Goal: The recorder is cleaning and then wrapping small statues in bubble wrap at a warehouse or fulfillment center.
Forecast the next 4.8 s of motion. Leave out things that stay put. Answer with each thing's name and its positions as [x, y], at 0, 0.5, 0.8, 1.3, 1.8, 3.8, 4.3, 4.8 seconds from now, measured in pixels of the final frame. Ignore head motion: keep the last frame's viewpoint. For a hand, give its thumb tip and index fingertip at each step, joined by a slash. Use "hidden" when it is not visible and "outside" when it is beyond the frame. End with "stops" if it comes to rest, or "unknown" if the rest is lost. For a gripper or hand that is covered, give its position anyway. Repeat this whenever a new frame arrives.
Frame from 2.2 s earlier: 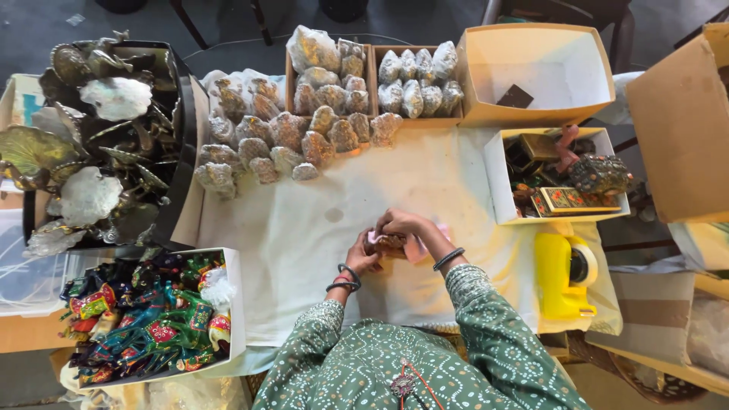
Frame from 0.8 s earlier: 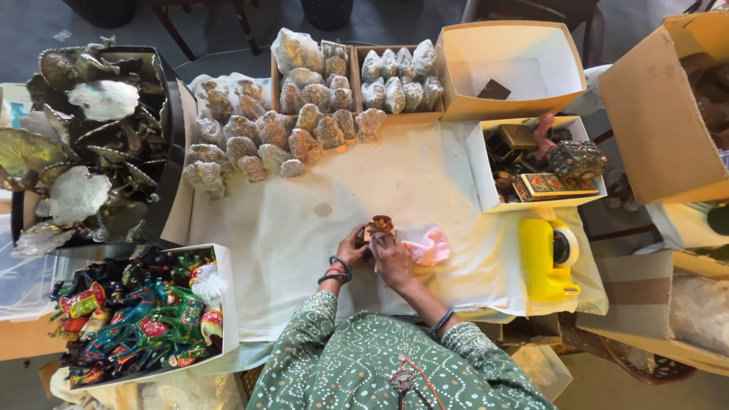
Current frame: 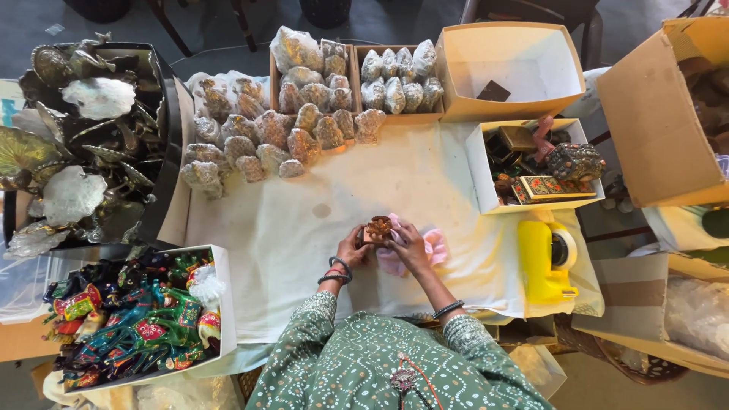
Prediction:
small brown statue on a rectangular base: [378, 230] [377, 229] [377, 225] [376, 224] [378, 224] [379, 183] stops
pink cleaning cloth: [415, 248] [415, 248] [414, 250] [413, 248] [409, 249] [427, 255] [427, 255] [443, 229]
left hand: [372, 246]/[365, 225] [371, 242]/[365, 220] [371, 242]/[364, 220] [370, 241]/[363, 219] [372, 241]/[365, 220] outside outside [427, 329]/[430, 331]
right hand: [385, 242]/[391, 223] [386, 240]/[394, 230] [387, 254]/[391, 244] [383, 249]/[384, 233] [400, 245]/[397, 227] [436, 249]/[445, 236] [439, 248]/[444, 232] [436, 234]/[456, 212]

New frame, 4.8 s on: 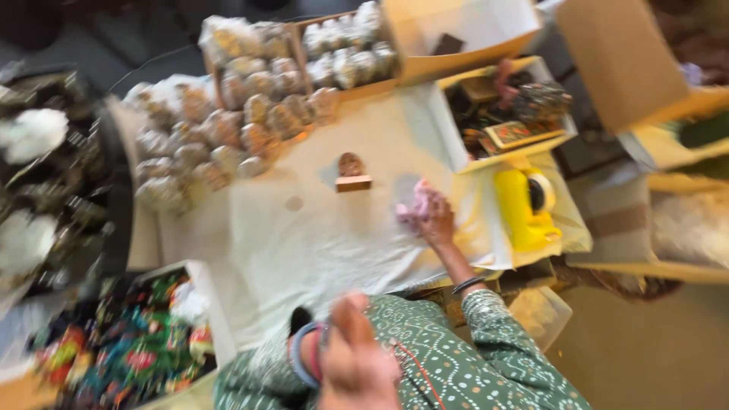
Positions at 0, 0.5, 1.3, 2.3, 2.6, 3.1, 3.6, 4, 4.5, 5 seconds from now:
pink cleaning cloth: [416, 205] [426, 208] [443, 191] [418, 207] stops
crumpled white plastic wrap: hidden hidden hidden hidden hidden hidden hidden [168, 406] outside [161, 392]
left hand: [383, 315]/[386, 318] [345, 244]/[345, 250] [343, 249]/[349, 255] [198, 297]/[158, 287] [143, 294]/[114, 289] [223, 370]/[197, 380] [223, 354]/[213, 355] [194, 373]/[181, 377] outside outside/[105, 393]
right hand: [411, 210]/[427, 185] [429, 226]/[431, 203] [452, 216]/[453, 213] [362, 210]/[361, 201] [365, 210]/[363, 202] [362, 210]/[359, 203] [365, 209]/[362, 202] [364, 209]/[363, 202] [235, 310]/[206, 296] [216, 323]/[192, 304]

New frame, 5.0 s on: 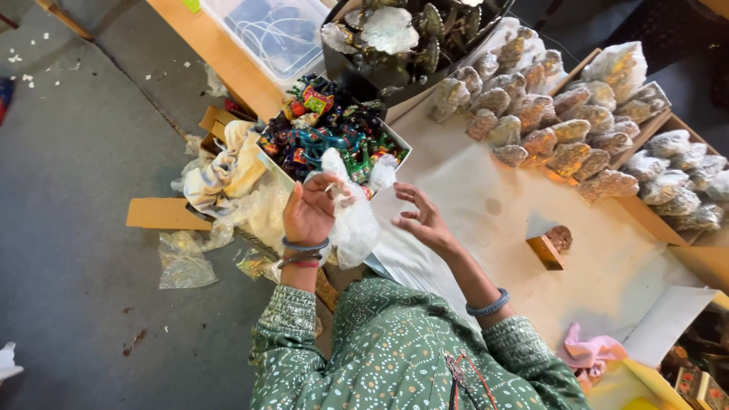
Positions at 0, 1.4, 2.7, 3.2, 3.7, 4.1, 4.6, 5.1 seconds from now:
crumpled white plastic wrap: [350, 216] [400, 212] [220, 200] hidden hidden hidden hidden hidden
small rectangular bubble wrap piece: hidden hidden hidden [264, 224] [469, 218] [502, 246] [483, 251] [480, 254]
left hand: [299, 182]/[335, 177] [395, 249]/[407, 231] [244, 218]/[225, 219] [267, 225]/[258, 215] [465, 211]/[477, 200] [477, 211]/[485, 191] [467, 232]/[449, 219] [471, 246]/[456, 228]
right hand: [392, 220]/[395, 191] [420, 235]/[420, 210] [456, 246]/[455, 238] [480, 276]/[478, 270] [475, 249]/[464, 227] [521, 281]/[531, 273] [503, 274]/[513, 270] [491, 269]/[495, 263]

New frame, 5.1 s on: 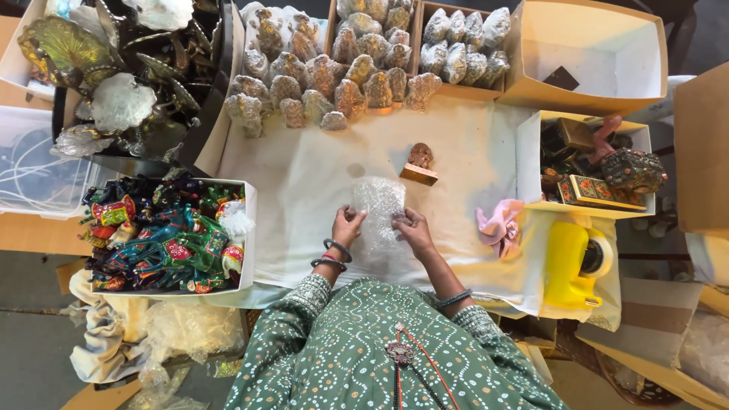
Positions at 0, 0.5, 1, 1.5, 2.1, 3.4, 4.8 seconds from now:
small rectangular bubble wrap piece: [378, 214] [399, 205] [417, 185] [418, 159] [415, 159] [296, 203] [225, 236]
left hand: [367, 213]/[348, 205] [372, 214]/[371, 210] [400, 181]/[391, 160] [395, 158]/[400, 135] [373, 178]/[371, 165] [218, 306]/[216, 308] [155, 349]/[156, 337]
right hand: [392, 221]/[393, 213] [405, 225]/[400, 216] [434, 195]/[436, 177] [433, 174]/[446, 159] [433, 171]/[444, 162] [296, 201]/[294, 193] [238, 254]/[228, 245]

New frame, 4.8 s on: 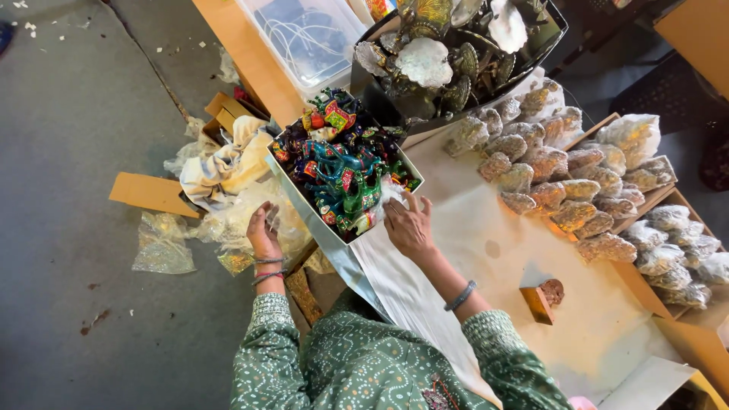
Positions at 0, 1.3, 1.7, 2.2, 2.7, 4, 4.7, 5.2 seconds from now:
larger bubble wrap sheet: [271, 219] [462, 260] [500, 273] [534, 285] [513, 302] [529, 308] [530, 283] [548, 281]
left hand: [260, 211]/[265, 204] [453, 218]/[475, 236] [465, 248]/[472, 239] [517, 323]/[543, 283] [528, 281]/[538, 290] [531, 290]/[534, 301] [548, 249]/[539, 229] [517, 302]/[544, 272]
right hand: [385, 216]/[384, 203] [472, 277]/[468, 266] [534, 305]/[551, 289] [556, 322]/[556, 300] [550, 341]/[546, 319] [546, 334]/[554, 325] [560, 294]/[562, 299] [537, 297]/[561, 296]

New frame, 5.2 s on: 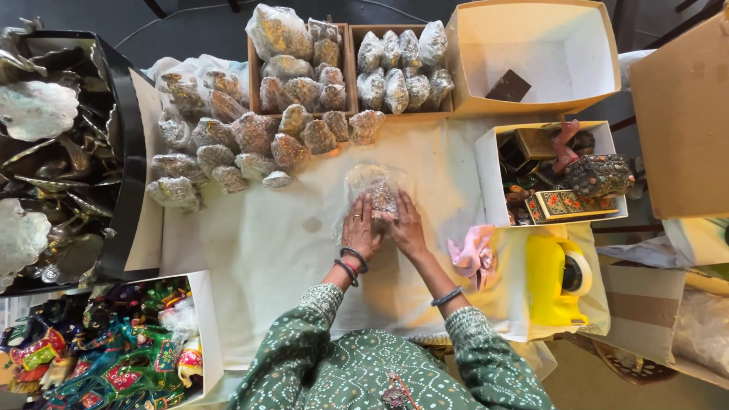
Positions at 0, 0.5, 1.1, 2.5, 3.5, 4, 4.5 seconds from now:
small brown statue on a rectangular base: [382, 203] [377, 214] [360, 265] [373, 289] [344, 237] [346, 238] [349, 242]
larger bubble wrap sheet: [377, 194] [378, 203] [358, 258] [373, 296] [355, 236] [356, 237] [349, 236]
left hand: [382, 230]/[366, 194] [362, 233]/[363, 210] [356, 270]/[355, 252] [360, 286]/[369, 271] [339, 235]/[309, 205] [326, 227]/[327, 224] [345, 232]/[338, 219]
right hand: [385, 214]/[396, 192] [387, 232]/[387, 212] [381, 286]/[372, 265] [383, 295]/[363, 254] [368, 230]/[380, 220] [357, 233]/[376, 208] [358, 246]/[349, 243]

